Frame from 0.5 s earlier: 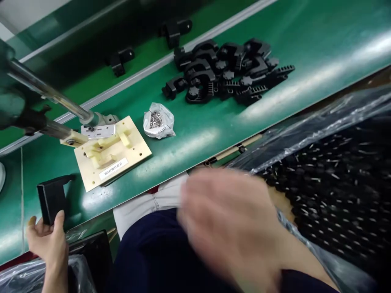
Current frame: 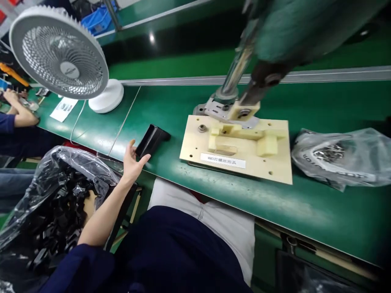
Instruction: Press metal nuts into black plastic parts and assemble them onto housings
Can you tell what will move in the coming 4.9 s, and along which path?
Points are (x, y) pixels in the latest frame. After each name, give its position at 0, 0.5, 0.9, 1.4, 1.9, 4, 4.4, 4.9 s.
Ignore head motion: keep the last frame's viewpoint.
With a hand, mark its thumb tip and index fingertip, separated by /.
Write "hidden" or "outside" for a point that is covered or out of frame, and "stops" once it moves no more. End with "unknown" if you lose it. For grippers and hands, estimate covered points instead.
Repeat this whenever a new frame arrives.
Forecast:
black rectangular plastic housing: (151, 142) (152, 143) (152, 143) (155, 137) (153, 198) (154, 227) (156, 245) (149, 236)
black curved plastic clamp arm: hidden (262, 242) (190, 220) (198, 237) (224, 202) (207, 261) (174, 245) (163, 230)
left hand: (149, 152)/(135, 140) (155, 164)/(131, 144) (176, 222)/(168, 189) (164, 150)/(147, 127) (155, 219)/(141, 179) (156, 222)/(160, 225) (163, 228)/(164, 235) (152, 216)/(158, 228)

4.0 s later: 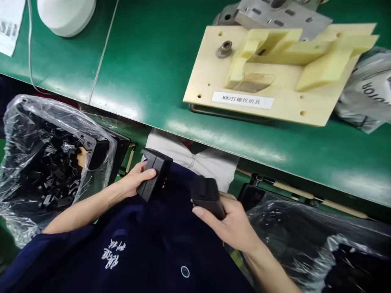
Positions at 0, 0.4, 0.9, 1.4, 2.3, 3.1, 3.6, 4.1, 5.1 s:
black rectangular plastic housing: (153, 174) (156, 189) (149, 181) (152, 188) (149, 183) (148, 184) (150, 174) (146, 171) (148, 167)
black curved plastic clamp arm: (206, 198) (173, 186) (162, 175) (163, 182) (160, 185) (159, 184) (165, 180) (164, 166) (169, 161)
left hand: (156, 170)/(159, 172) (164, 175)/(163, 179) (150, 164)/(158, 174) (154, 166)/(159, 180) (153, 164)/(155, 178) (154, 165)/(156, 178) (158, 168)/(154, 168) (154, 163)/(151, 168) (152, 160)/(152, 164)
right hand: (194, 204)/(199, 206) (172, 192)/(177, 191) (177, 173)/(177, 178) (174, 182)/(175, 189) (169, 184)/(171, 189) (170, 181)/(171, 184) (161, 187)/(170, 183) (157, 170)/(165, 170) (159, 162)/(167, 159)

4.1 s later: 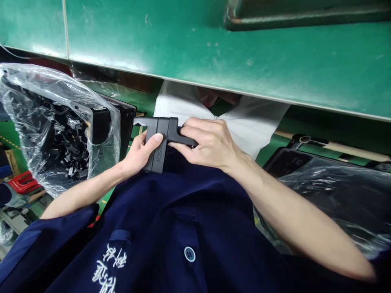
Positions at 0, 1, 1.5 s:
black rectangular plastic housing: (156, 144) (157, 139) (145, 137)
black curved plastic clamp arm: (180, 136) (187, 128) (198, 131)
left hand: (166, 132)/(163, 139) (163, 129)/(164, 134) (144, 140)/(144, 135)
right hand: (172, 141)/(183, 140) (173, 130)/(184, 125) (191, 150)/(209, 95)

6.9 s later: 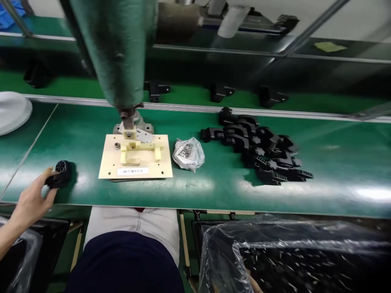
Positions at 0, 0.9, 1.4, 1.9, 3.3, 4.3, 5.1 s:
black curved plastic clamp arm: (59, 174) (69, 166) (69, 176) (71, 184) (104, 230) (155, 170) (135, 150)
black knob with threaded bolt: hidden hidden hidden (247, 252) (106, 248) (145, 180) (126, 153)
left hand: (56, 185)/(50, 165) (72, 167)/(65, 148) (80, 177)/(69, 157) (85, 187)/(64, 161) (106, 232)/(108, 213) (107, 256)/(95, 222) (98, 183)/(96, 167)

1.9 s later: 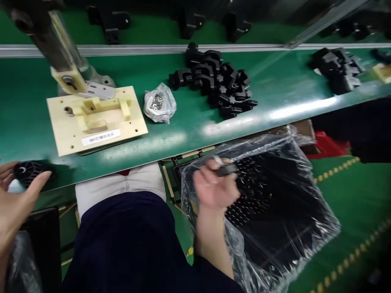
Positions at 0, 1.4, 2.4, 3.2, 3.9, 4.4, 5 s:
black curved plastic clamp arm: (32, 173) (95, 200) (127, 122) (99, 110) (107, 108) stops
black knob with threaded bolt: (225, 168) (103, 213) (123, 136) (92, 115) stops
left hand: (55, 171)/(2, 149) (98, 201)/(95, 185) (104, 219)/(73, 198) (63, 159)/(42, 138) (82, 133)/(69, 110) (49, 139)/(38, 125) (84, 144)/(55, 128)
right hand: (225, 171)/(221, 161) (106, 221)/(102, 207) (105, 140)/(116, 113) (113, 124)/(101, 110) (127, 119)/(117, 108) (145, 124)/(146, 117) (150, 121)/(156, 116)

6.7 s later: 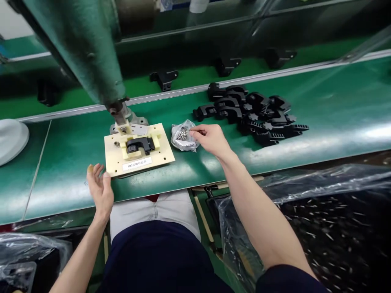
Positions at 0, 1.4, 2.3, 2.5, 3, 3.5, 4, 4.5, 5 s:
small metal nut: (189, 132) (126, 195) (128, 202) (129, 199) (126, 137) stops
left hand: (107, 173)/(92, 162) (126, 196)/(123, 180) (128, 201)/(124, 185) (128, 197)/(123, 181) (124, 140)/(116, 127) (127, 133)/(110, 114) (127, 131)/(108, 116) (128, 133)/(106, 112) (128, 132)/(108, 111)
right hand: (191, 131)/(186, 131) (129, 195)/(126, 201) (129, 201)/(132, 207) (130, 197)/(132, 202) (128, 136)/(127, 139) (127, 133)/(125, 133) (128, 131)/(130, 134) (128, 131)/(128, 135) (127, 131)/(128, 138)

